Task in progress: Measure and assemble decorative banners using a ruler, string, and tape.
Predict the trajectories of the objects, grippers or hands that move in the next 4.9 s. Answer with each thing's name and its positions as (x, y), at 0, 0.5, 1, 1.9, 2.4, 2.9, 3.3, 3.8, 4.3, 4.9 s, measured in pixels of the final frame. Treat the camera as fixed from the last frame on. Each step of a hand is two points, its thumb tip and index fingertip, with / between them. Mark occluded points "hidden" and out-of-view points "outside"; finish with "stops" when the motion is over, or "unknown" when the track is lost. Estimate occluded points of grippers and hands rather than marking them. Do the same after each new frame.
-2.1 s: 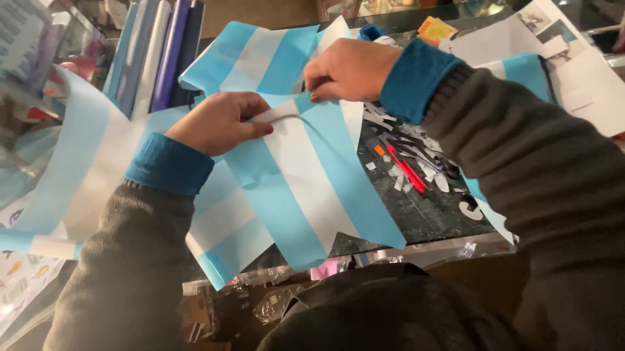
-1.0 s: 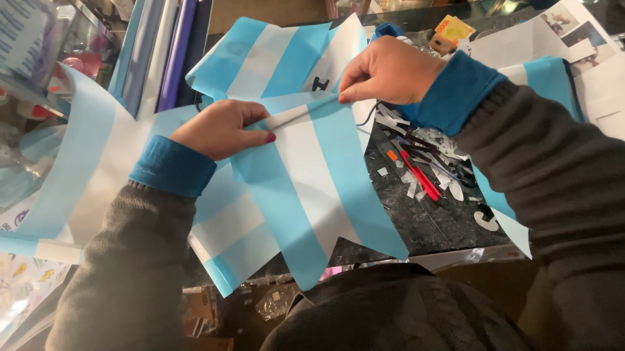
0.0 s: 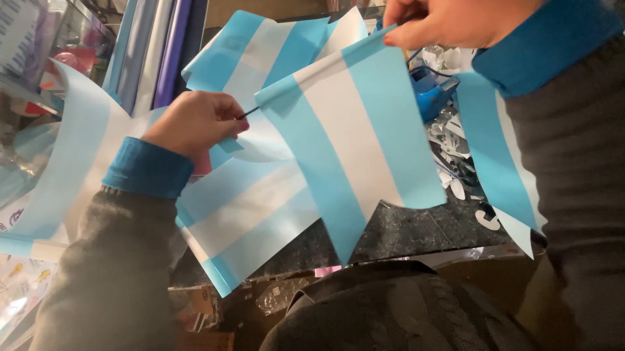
blue and white striped swallowtail pennant: (347, 137) (351, 88) (347, 118) (338, 140) (343, 152) (344, 152) (342, 147) (348, 136) (344, 135) (346, 141)
dark blue cord: (248, 113) (197, 40) (214, 128) (266, 187) (214, 200) (298, 199) (282, 195) (247, 189) (244, 201) (246, 203)
pale blue and white striped pennant: (262, 141) (205, 79) (185, 99) (222, 129) (222, 129) (222, 129) (222, 129) (221, 136) (217, 144) (217, 144)
left hand: (245, 128)/(240, 120) (121, 62)/(132, 53) (172, 151)/(172, 151) (234, 219)/(242, 199) (282, 203)/(285, 201) (284, 201)/(280, 199) (265, 199)/(265, 198) (170, 194)/(166, 190) (330, 217)/(332, 189) (335, 213)/(335, 195)
right hand: (383, 41)/(390, 39) (456, 33)/(453, 17) (444, 34)/(435, 33) (409, 200)/(396, 191) (387, 223)/(375, 196) (450, 188)/(438, 172) (352, 217)/(343, 207) (369, 197)/(366, 186) (367, 195)/(368, 190) (459, 66)/(439, 60)

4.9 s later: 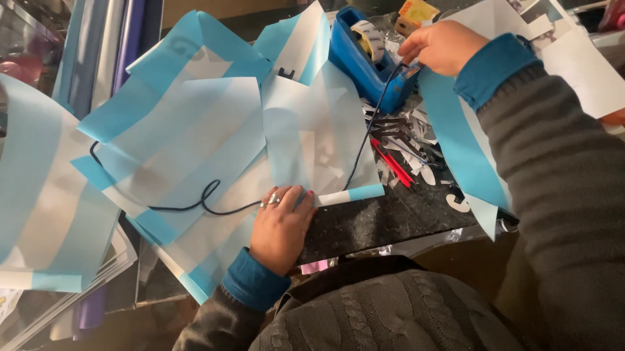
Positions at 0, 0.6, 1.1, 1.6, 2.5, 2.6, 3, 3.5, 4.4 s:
right hand: (425, 55)/(406, 50) (419, 56)/(407, 47) (436, 77)/(429, 70) (410, 46)/(405, 55) (436, 68)/(429, 77) (433, 75)/(426, 81) (418, 80)/(413, 84) (442, 82)/(437, 87) (368, 182)/(339, 153)

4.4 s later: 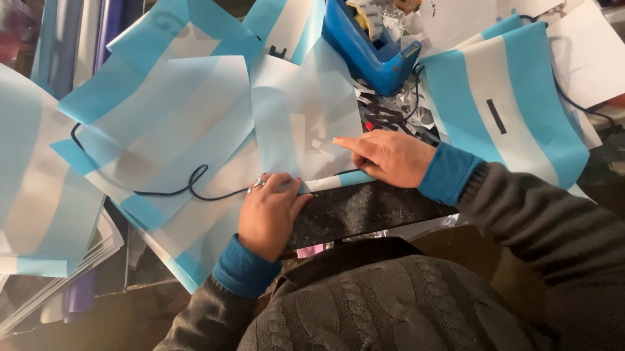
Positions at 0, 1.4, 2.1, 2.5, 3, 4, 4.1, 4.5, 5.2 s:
left hand: (307, 196)/(297, 183) (362, 217)/(355, 179) (371, 229)/(357, 186) (372, 231)/(355, 185) (371, 230)/(353, 185) (371, 229)/(354, 183) (371, 229)/(354, 184) (372, 230)/(355, 188) (361, 193)/(352, 174)
right hand: (364, 169)/(334, 139) (389, 182)/(366, 146) (361, 170)/(363, 167) (359, 168)/(363, 166) (357, 171)/(362, 164) (354, 174)/(362, 161) (354, 174)/(363, 160) (342, 174)/(367, 157) (387, 158)/(404, 144)

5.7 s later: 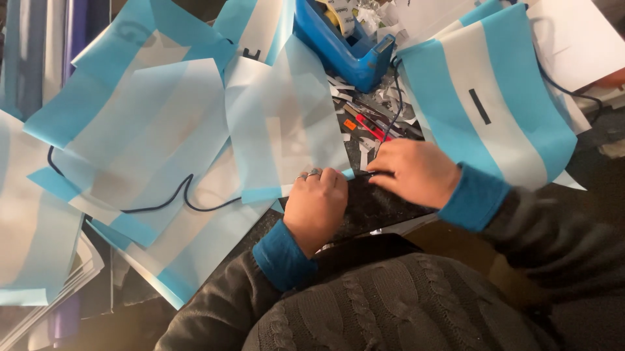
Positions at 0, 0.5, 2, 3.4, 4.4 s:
left hand: (336, 192)/(335, 178) (335, 185)/(335, 165) (324, 160)/(322, 167) (330, 188)/(331, 168) (348, 214)/(337, 168)
right hand: (373, 182)/(371, 171) (372, 188)/(374, 179) (344, 161)/(327, 155) (347, 141)/(326, 131) (362, 166)/(360, 160)

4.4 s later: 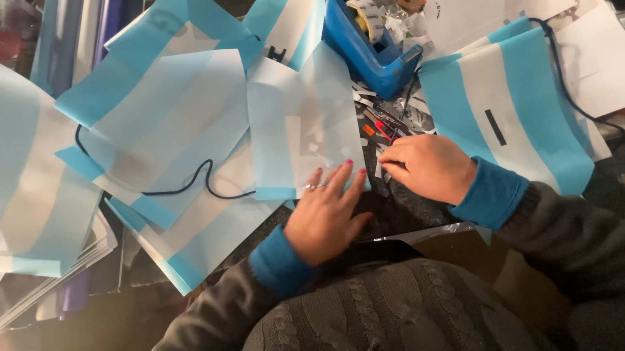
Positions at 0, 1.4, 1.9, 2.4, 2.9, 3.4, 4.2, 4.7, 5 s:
blue and white striped swallowtail pennant: (305, 129) (311, 123) (325, 117) (327, 123) (324, 122) stops
dark blue cord: (217, 194) (215, 164) (230, 195) (220, 196) stops
left hand: (368, 216)/(361, 169) (264, 206)/(260, 206) (230, 213)/(224, 211) (258, 223)/(247, 205) (321, 201)/(313, 183) (314, 213)/(316, 201) (318, 221)/(315, 216) stops
right hand: (385, 169)/(383, 163) (321, 199)/(310, 183) (345, 181)/(337, 167) (356, 189)/(348, 176) (353, 187)/(346, 174) (376, 168)/(363, 153) (408, 17)/(406, 26) (437, 24)/(431, 34) (427, 58)/(426, 61)

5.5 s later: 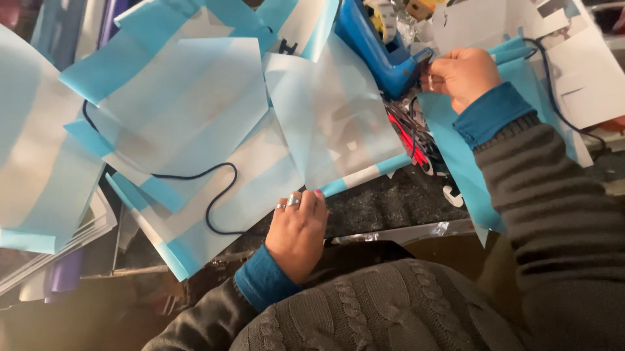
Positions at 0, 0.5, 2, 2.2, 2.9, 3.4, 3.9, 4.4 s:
right hand: (432, 65)/(430, 68) (451, 52)/(451, 52) (319, 180)/(315, 181) (319, 179)/(315, 177) (321, 184)/(317, 178) (326, 187)/(332, 159) (306, 193)/(323, 164) (340, 204)/(334, 185)

